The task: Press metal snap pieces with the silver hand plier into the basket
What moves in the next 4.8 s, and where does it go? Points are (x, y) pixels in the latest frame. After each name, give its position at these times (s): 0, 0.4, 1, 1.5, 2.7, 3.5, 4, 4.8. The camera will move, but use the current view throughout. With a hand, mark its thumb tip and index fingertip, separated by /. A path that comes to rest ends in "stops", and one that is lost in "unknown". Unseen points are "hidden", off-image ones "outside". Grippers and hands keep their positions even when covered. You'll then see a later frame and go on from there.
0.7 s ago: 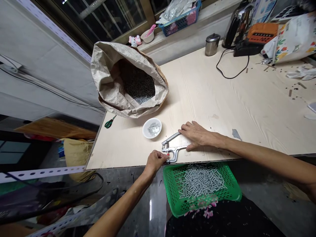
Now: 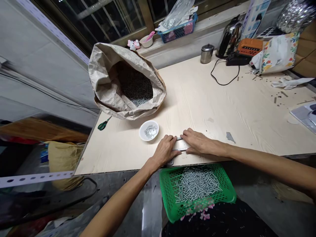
silver hand plier: (177, 146) (172, 144) (167, 148) (167, 150) (167, 149) (168, 148) (169, 151) (171, 152)
left hand: (180, 150)/(179, 141) (180, 149)/(180, 142) (176, 154)/(175, 151) (157, 152)/(161, 155) (156, 143)/(157, 142) (162, 152)/(163, 153) (164, 158)/(163, 162) (169, 159)/(164, 164)
right hand: (186, 149)/(183, 142) (184, 148)/(183, 139) (182, 129)/(182, 132) (183, 129)/(181, 133) (176, 149)/(176, 150) (175, 147)/(177, 150) (176, 150)/(178, 151) (183, 156)/(173, 138)

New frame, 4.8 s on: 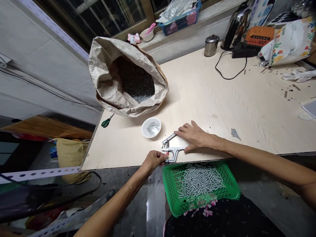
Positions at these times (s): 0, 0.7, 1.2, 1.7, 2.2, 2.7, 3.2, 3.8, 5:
silver hand plier: (174, 149) (179, 145) (178, 142) (170, 148) stops
left hand: (171, 156)/(166, 161) (182, 151)/(182, 136) (184, 145)/(183, 143) (191, 156)/(191, 154) (163, 150)/(161, 153) (158, 146)/(160, 145) (157, 129)/(158, 131) (159, 141)/(159, 143) (166, 153)/(164, 157)
right hand: (185, 153)/(176, 135) (187, 152)/(179, 137) (188, 144)/(188, 142) (187, 127)/(187, 129) (188, 125)/(187, 129) (187, 125)/(186, 129) (187, 125)/(186, 129) (178, 145)/(179, 146) (182, 151)/(174, 129)

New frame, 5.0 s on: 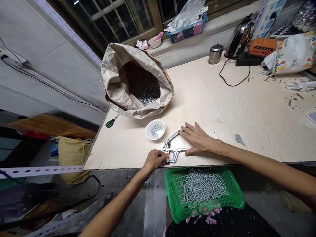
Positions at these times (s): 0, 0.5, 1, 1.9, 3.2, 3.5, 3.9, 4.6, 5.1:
silver hand plier: (174, 149) (175, 149) (182, 145) (171, 149) (177, 142) (177, 141) (177, 141) (177, 142) (178, 146)
left hand: (170, 156)/(167, 159) (170, 154)/(168, 154) (184, 151)/(183, 138) (188, 155)/(189, 152) (161, 135)/(163, 137) (160, 128)/(161, 131) (163, 134)/(165, 134) (172, 147)/(171, 148) (174, 151)/(170, 156)
right hand: (185, 154)/(178, 132) (184, 150)/(178, 135) (190, 150)/(187, 139) (187, 128)/(186, 131) (188, 141)/(189, 144) (187, 141)/(188, 143) (186, 140)/(187, 141) (187, 141)/(189, 143) (187, 145)/(189, 145)

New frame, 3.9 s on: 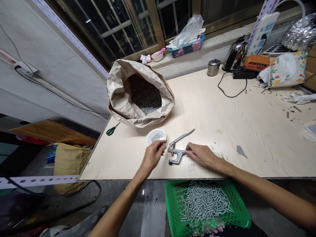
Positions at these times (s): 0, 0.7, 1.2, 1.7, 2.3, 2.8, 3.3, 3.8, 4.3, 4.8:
silver hand plier: (178, 151) (178, 153) (179, 156) (180, 159) (187, 156) (181, 152) (177, 155) (174, 156) stops
left hand: (165, 144)/(166, 144) (173, 158)/(172, 158) (175, 162)/(171, 167) (178, 166)/(171, 171) (191, 163)/(191, 148) (189, 158)/(191, 155) (181, 162)/(180, 160) (169, 161)/(169, 165) (155, 141)/(155, 144) (155, 142)/(156, 144)
right hand: (187, 150)/(188, 152) (188, 152)/(190, 154) (188, 156)/(190, 156) (192, 165)/(184, 142) (194, 164)/(190, 151) (193, 155)/(192, 149) (191, 139)/(191, 142) (193, 138)/(191, 142) (192, 139)/(191, 142) (184, 159)/(186, 157)

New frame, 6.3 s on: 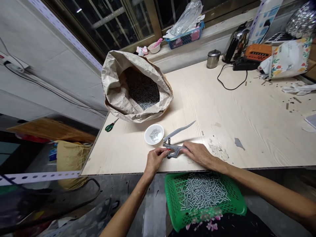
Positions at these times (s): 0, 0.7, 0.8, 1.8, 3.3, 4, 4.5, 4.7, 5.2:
silver hand plier: (175, 147) (180, 154) (181, 155) (183, 155) (192, 147) (182, 156) (180, 156) (178, 151) (179, 150)
left hand: (169, 151)/(169, 151) (177, 162)/(171, 166) (178, 163)/(172, 168) (179, 163)/(173, 169) (192, 149)/(188, 145) (164, 157)/(166, 156) (176, 162)/(174, 168) (174, 155)/(174, 161) (178, 169)/(180, 167)
right hand: (181, 149)/(185, 151) (186, 158)/(181, 143) (190, 160)/(181, 138) (192, 157)/(188, 145) (195, 150)/(197, 145) (231, 135)/(228, 130) (187, 146)/(183, 148) (184, 151)/(182, 153) (184, 147)/(179, 143)

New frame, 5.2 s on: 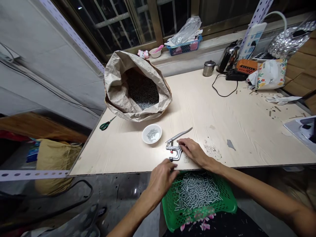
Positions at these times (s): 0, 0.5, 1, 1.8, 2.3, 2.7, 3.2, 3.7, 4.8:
silver hand plier: (176, 148) (175, 146) (176, 146) (176, 146) (177, 152) (177, 154) (177, 154) (181, 149) (172, 153)
left hand: (175, 166)/(177, 164) (175, 153)/(178, 151) (171, 151)/(169, 152) (173, 150)/(170, 154) (174, 160)/(171, 162) (175, 162)/(171, 164) (175, 162)/(171, 164) (184, 156)/(182, 145) (191, 162)/(193, 158)
right hand: (182, 145)/(176, 142) (179, 151)/(174, 145) (185, 145)/(185, 147) (184, 147)/(185, 149) (184, 151)/(184, 153) (184, 154)/(184, 154) (189, 157)/(181, 138) (191, 157)/(182, 142) (189, 135)/(189, 138)

